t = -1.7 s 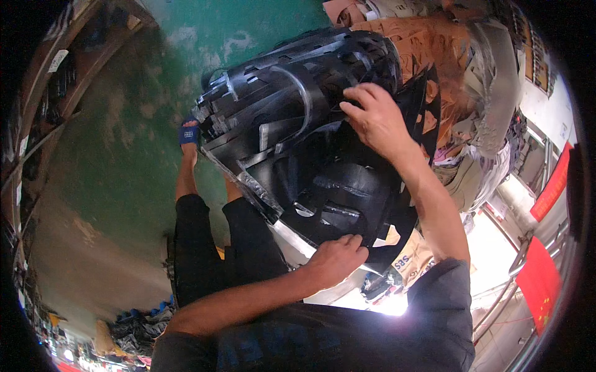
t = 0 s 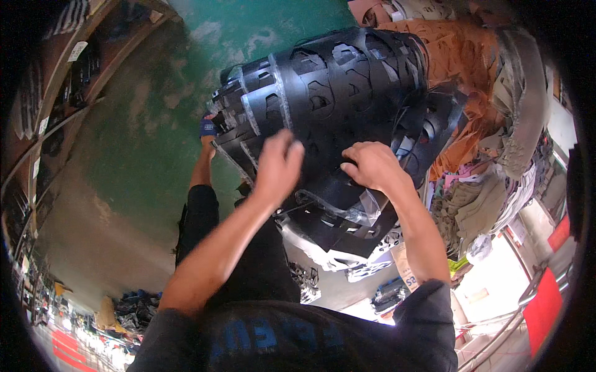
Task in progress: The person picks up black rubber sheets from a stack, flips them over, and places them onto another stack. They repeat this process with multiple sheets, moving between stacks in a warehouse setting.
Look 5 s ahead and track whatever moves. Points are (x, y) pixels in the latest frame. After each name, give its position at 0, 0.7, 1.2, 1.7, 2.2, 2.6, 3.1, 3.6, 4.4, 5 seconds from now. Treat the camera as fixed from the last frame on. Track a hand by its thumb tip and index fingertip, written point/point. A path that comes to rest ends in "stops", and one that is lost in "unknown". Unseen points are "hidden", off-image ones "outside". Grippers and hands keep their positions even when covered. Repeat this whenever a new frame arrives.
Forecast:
bunch of black die-cut rubber sheets: (340, 144) (325, 142) (322, 143) (330, 152) (346, 144) (341, 140) (346, 137) (352, 147) (353, 174) (338, 164)
left hand: (304, 143)/(297, 141) (370, 228)/(368, 217) (358, 238)/(357, 233) (309, 233)/(295, 232) (273, 189)/(272, 186) (279, 133)/(274, 125) (352, 265)/(358, 258) (307, 190)/(305, 172) (367, 262)/(361, 252) (284, 177)/(270, 158)
right hand: (345, 166)/(347, 154) (345, 116)/(339, 98) (355, 186)/(356, 180) (366, 212)/(372, 208) (357, 212)/(362, 208) (352, 208)/(356, 205) (376, 221)/(374, 206) (378, 198)/(375, 183) (374, 231)/(391, 211) (370, 219)/(373, 206)

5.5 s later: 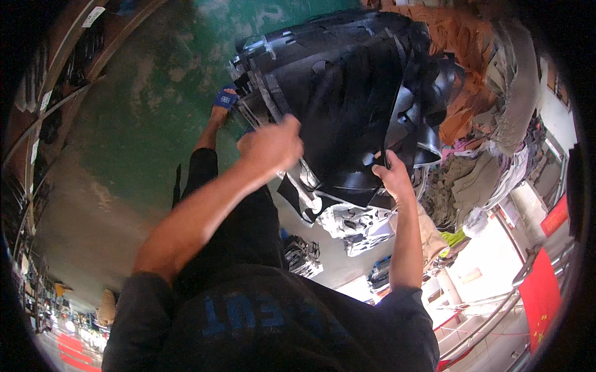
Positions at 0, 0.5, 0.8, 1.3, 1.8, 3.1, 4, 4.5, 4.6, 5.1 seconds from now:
bunch of black die-cut rubber sheets: (363, 116) (381, 149) (384, 153) (382, 152) (388, 147) (388, 145) (380, 149) (388, 142) (388, 143) (389, 138)
left hand: (296, 141)/(285, 135) (385, 223)/(381, 215) (384, 222)/(377, 216) (329, 110)/(314, 100) (386, 217)/(390, 202) (373, 208)/(372, 200) (292, 139)/(287, 131) (329, 115)/(323, 107) (342, 107)/(333, 96) (363, 87)/(369, 69)
right hand: (375, 168)/(376, 159) (432, 157)/(391, 150) (396, 166)/(390, 163) (397, 176)/(391, 170) (398, 175)/(395, 170) (390, 177)/(390, 165) (389, 180)/(389, 170) (386, 182)/(384, 174) (385, 183)/(383, 174) (382, 185)/(380, 178)

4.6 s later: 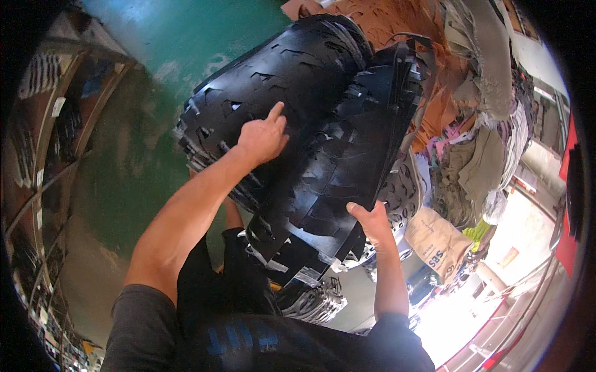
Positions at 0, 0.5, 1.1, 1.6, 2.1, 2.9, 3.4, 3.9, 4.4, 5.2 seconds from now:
bunch of black die-cut rubber sheets: (345, 158) (345, 152) (337, 163) (339, 162) (346, 169) (350, 164) (352, 180) (357, 180) (383, 198) (360, 175)
left hand: (283, 136)/(272, 129) (301, 107)/(303, 86) (184, 222)/(184, 223) (155, 233)/(157, 241) (134, 214)/(134, 222) (205, 141)/(187, 146) (332, 258)/(327, 251) (342, 264)/(341, 257) (326, 246)/(319, 245) (322, 235)/(287, 190)
right hand: (351, 206)/(350, 195) (348, 209)/(348, 201) (352, 201)/(353, 192) (337, 193)/(338, 185) (354, 213)/(354, 206) (350, 212)/(350, 202) (380, 210)/(374, 202) (362, 227)/(365, 214) (370, 260)/(375, 247) (356, 233)/(356, 222)

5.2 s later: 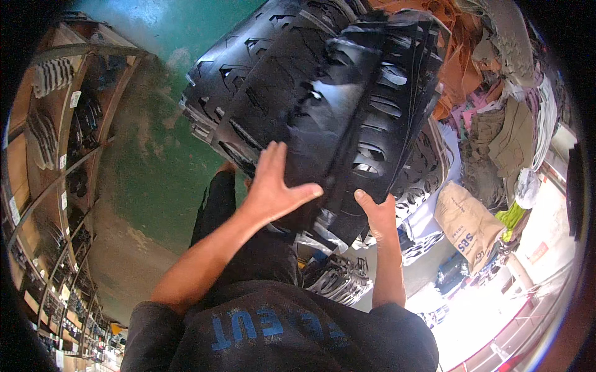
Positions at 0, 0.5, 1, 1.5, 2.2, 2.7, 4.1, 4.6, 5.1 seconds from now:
bunch of black die-cut rubber sheets: (359, 126) (362, 131) (356, 121) (369, 136) (380, 165) (384, 157) (381, 165) (382, 154) (377, 158)
left hand: (315, 192)/(279, 145) (229, 123)/(219, 107) (322, 211)/(324, 197) (364, 242)/(362, 227) (367, 273)/(370, 258) (347, 213)/(342, 214) (224, 107)/(215, 91) (356, 252)/(348, 214) (207, 115)/(213, 118)
right hand: (358, 193)/(361, 182) (359, 193)/(365, 181) (375, 175)/(368, 180) (370, 193)/(371, 182) (391, 231)/(393, 220) (388, 231)/(391, 217) (381, 232)/(384, 217) (374, 228)/(376, 212) (382, 229)/(386, 215)

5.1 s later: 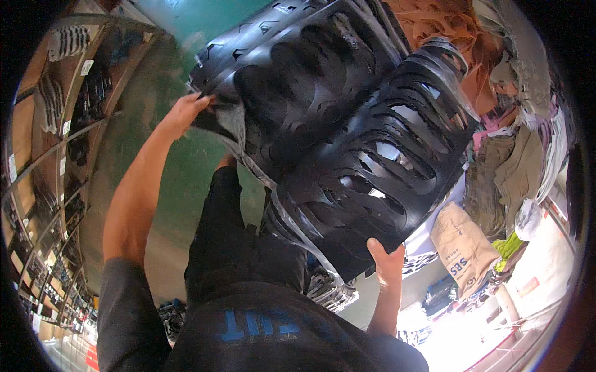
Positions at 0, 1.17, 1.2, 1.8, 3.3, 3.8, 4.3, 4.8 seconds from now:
bunch of black die-cut rubber sheets: (377, 163) (380, 147) (378, 149) (368, 142) (370, 164) (365, 163) (376, 170) (390, 145)
left hand: (208, 97)/(215, 101) (344, 238)/(336, 235) (345, 238)/(337, 236) (331, 226)/(335, 229) (209, 98)/(204, 91) (214, 96)/(207, 90) (350, 263)/(342, 253) (313, 258)/(309, 232)
right hand: (372, 238)/(379, 224) (356, 223)/(362, 212) (354, 225)/(360, 211) (340, 213)/(342, 201) (369, 243)/(383, 217) (370, 238)/(382, 214) (370, 226)/(370, 212) (346, 218)/(352, 209)

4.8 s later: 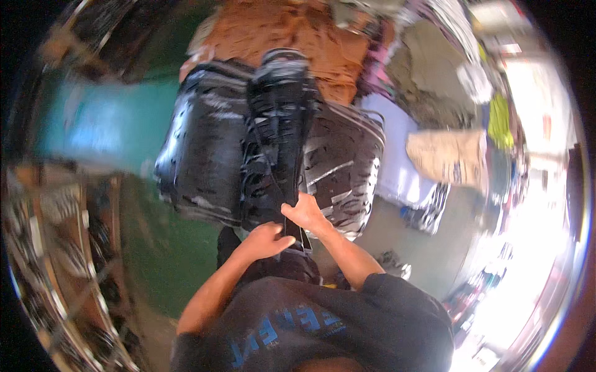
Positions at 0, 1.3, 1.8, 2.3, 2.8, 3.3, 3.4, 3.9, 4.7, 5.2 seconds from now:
bunch of black die-cut rubber sheets: (277, 144) (319, 170) (245, 155) (232, 159) (233, 157) (268, 159) (261, 161) (214, 152) (221, 148) (187, 136)
left hand: (288, 245)/(279, 233) (236, 163)/(237, 166) (185, 159)/(193, 161) (193, 164)/(187, 152) (181, 149)/(181, 147) (183, 149)/(188, 153) (180, 149)/(185, 152) (160, 155)/(164, 158) (157, 153)/(161, 160) (134, 153)/(140, 158)
right hand: (285, 204)/(291, 198) (380, 204)/(373, 199) (197, 208)/(200, 203) (355, 217)/(351, 227) (354, 232)/(351, 238) (376, 210)/(377, 206) (353, 186)/(351, 180) (261, 230)/(255, 223) (295, 207)/(305, 204) (178, 208)/(190, 194)

